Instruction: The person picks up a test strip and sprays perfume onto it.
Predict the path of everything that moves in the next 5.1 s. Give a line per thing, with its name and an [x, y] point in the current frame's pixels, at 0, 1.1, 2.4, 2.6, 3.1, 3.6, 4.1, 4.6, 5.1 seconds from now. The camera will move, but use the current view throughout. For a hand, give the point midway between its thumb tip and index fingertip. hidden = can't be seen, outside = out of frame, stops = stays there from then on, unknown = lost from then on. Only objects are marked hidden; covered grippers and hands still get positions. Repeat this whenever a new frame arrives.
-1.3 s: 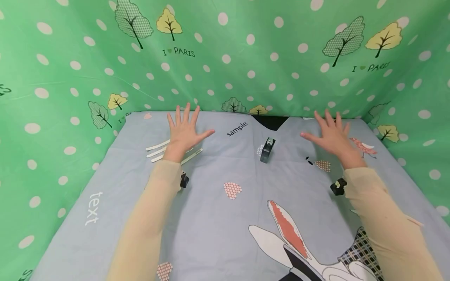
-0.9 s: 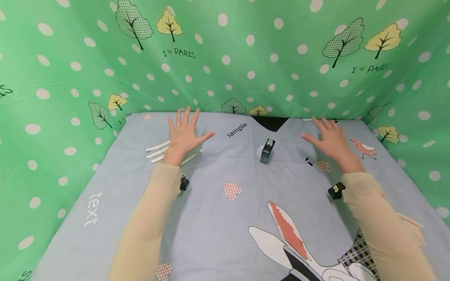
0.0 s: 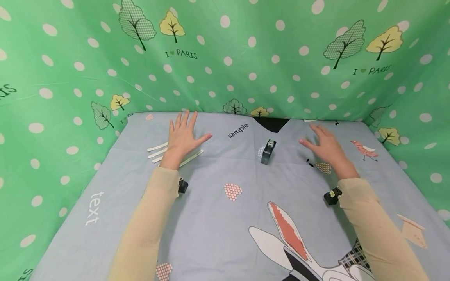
right hand: [305, 131] [297, 137] [287, 143] [286, 143] [284, 144] [281, 146] unknown

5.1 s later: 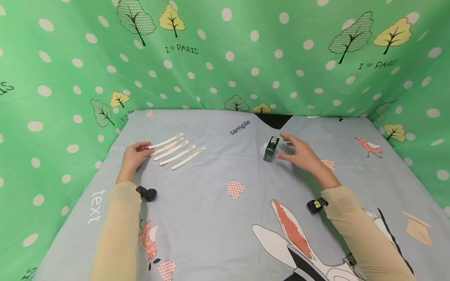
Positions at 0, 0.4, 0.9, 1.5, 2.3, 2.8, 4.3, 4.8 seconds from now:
dark glass perfume bottle: [271, 150] [271, 150] [271, 150] [271, 149] [271, 149] [271, 149] [277, 144] [278, 143]
white paper test strip: [167, 141] [167, 141] [167, 142] [166, 141] [167, 139] [168, 134] [190, 131] [199, 131]
left hand: [147, 146] [147, 146] [146, 146] [145, 147] [145, 145] [145, 140] [165, 137] [172, 136]
right hand: [278, 145] [275, 145] [273, 145] [270, 144] [269, 144] [270, 145] [276, 138] [276, 134]

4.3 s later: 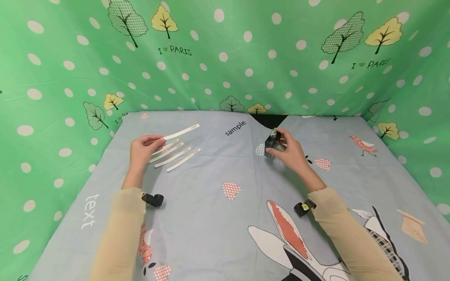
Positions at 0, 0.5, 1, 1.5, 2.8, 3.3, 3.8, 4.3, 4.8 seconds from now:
dark glass perfume bottle: [272, 144] [273, 143] [272, 142] [270, 144] [263, 146] [261, 147] [259, 148] stops
white paper test strip: [181, 133] [189, 133] [194, 132] [200, 132] [211, 130] [215, 130] [218, 131] [221, 133] [224, 135]
left hand: [159, 138] [167, 138] [171, 137] [177, 137] [189, 134] [192, 133] [195, 135] [198, 136] [201, 138]
right hand: [271, 139] [270, 135] [268, 135] [266, 137] [256, 140] [253, 141] [252, 142] stops

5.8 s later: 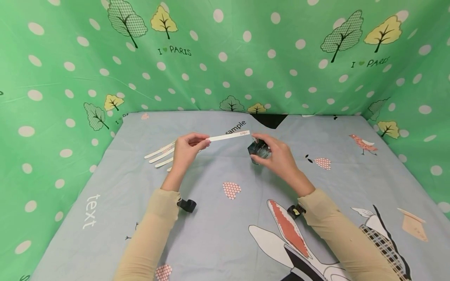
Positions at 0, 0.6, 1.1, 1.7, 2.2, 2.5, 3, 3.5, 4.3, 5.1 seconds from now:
white paper test strip: [229, 136] [228, 135] [227, 135] [225, 133] [223, 132] [221, 130] [217, 128] [211, 125] [199, 122] [182, 123]
left hand: [206, 138] [206, 138] [205, 138] [202, 136] [201, 134] [199, 133] [194, 131] [189, 129] [176, 126] [160, 127]

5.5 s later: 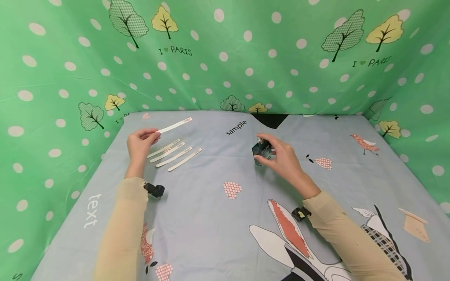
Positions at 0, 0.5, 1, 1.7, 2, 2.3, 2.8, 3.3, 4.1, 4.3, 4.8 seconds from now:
white paper test strip: [174, 126] [169, 130] [165, 134] [163, 138] [160, 140] stops
left hand: [153, 130] [148, 136] [144, 140] [138, 142] [138, 143] [139, 146] [141, 148] [142, 152] stops

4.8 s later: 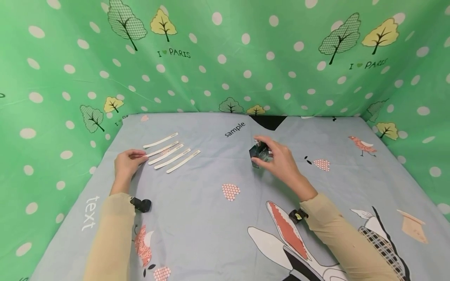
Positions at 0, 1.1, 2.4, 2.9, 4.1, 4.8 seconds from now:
dark glass perfume bottle: [259, 152] [260, 151] [259, 149] [257, 149] stops
white paper test strip: [162, 149] [177, 135] [201, 133] [210, 131] [223, 132] [219, 130]
left hand: [141, 155] [154, 139] [179, 138] [189, 136] [202, 136] [198, 134]
right hand: [251, 148] [252, 147] [252, 145] [248, 144] stops

